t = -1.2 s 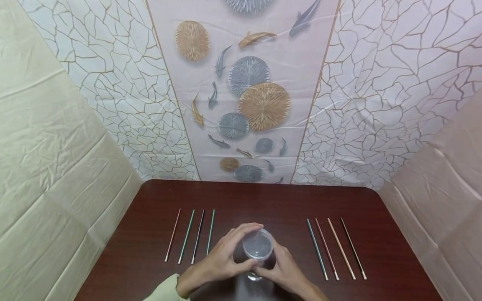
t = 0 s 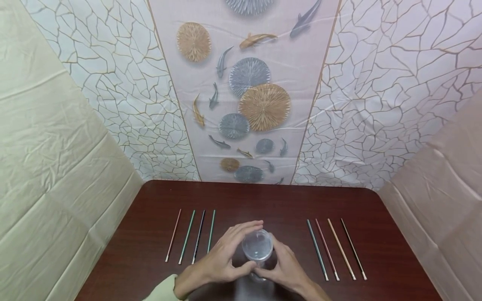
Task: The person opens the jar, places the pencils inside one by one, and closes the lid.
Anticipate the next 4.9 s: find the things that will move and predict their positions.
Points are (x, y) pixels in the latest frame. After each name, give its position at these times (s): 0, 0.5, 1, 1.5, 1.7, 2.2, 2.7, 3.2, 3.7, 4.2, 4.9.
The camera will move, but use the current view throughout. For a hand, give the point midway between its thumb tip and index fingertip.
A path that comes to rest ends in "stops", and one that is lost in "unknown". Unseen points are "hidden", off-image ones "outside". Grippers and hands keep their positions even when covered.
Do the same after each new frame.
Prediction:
round translucent jar lid: (258, 244) (257, 245) (257, 245) (257, 245) (257, 245) (259, 245) (259, 245) (260, 244) (261, 244) (260, 244) (243, 233)
left hand: (263, 243) (265, 243) (262, 242) (265, 244) (264, 243) (264, 243) (262, 243) (265, 243) (265, 242) (266, 243) (248, 232)

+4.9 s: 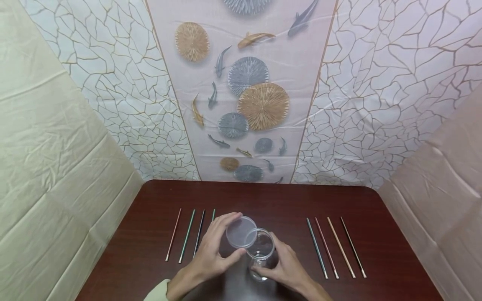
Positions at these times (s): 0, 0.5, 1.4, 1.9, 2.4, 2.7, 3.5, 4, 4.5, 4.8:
round translucent jar lid: (242, 232) (225, 246) (232, 277) stops
left hand: (247, 230) (232, 244) (239, 272) (239, 276) (239, 271) (235, 253) (226, 227) (219, 218) stops
right hand: (259, 249) (260, 249) (260, 248) (261, 248) (262, 249) (262, 249) (265, 253) (265, 252) (269, 251) (270, 251)

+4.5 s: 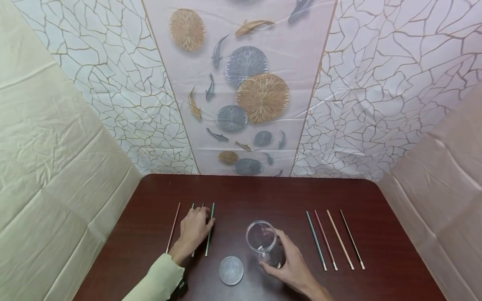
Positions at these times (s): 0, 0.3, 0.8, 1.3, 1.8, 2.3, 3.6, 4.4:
teal green pencil: (210, 229) (211, 229) (209, 229) (210, 223) (216, 210) (223, 204) (226, 210) (255, 247)
left hand: (217, 215) (218, 216) (216, 217) (217, 209) (222, 193) (223, 187) (223, 197) (228, 211)

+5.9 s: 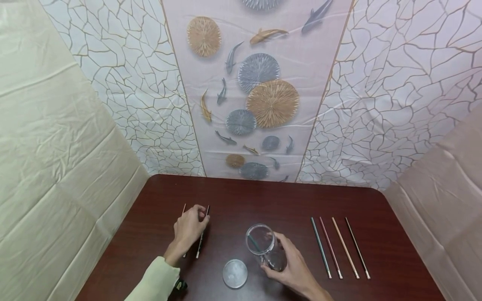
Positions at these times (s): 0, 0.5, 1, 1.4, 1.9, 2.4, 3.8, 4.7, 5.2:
dark navy pencil: (203, 232) (203, 232) (206, 232) (205, 230) (210, 214) (218, 201) (241, 217) (259, 248) (259, 248)
left hand: (213, 212) (213, 218) (214, 223) (212, 223) (217, 205) (222, 194) (243, 212) (246, 220) (238, 213)

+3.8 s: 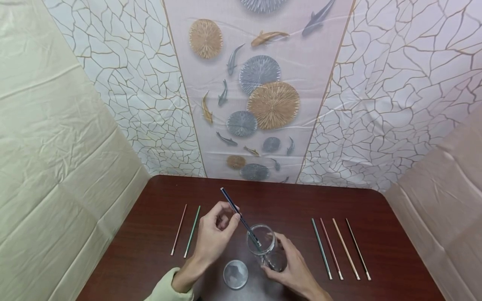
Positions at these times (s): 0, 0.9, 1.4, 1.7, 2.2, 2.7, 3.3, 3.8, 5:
dark navy pencil: (242, 217) (260, 249) stops
left hand: (244, 212) (247, 220) (239, 213) (231, 208) (219, 205) (211, 209) (203, 214) (202, 219) (200, 215)

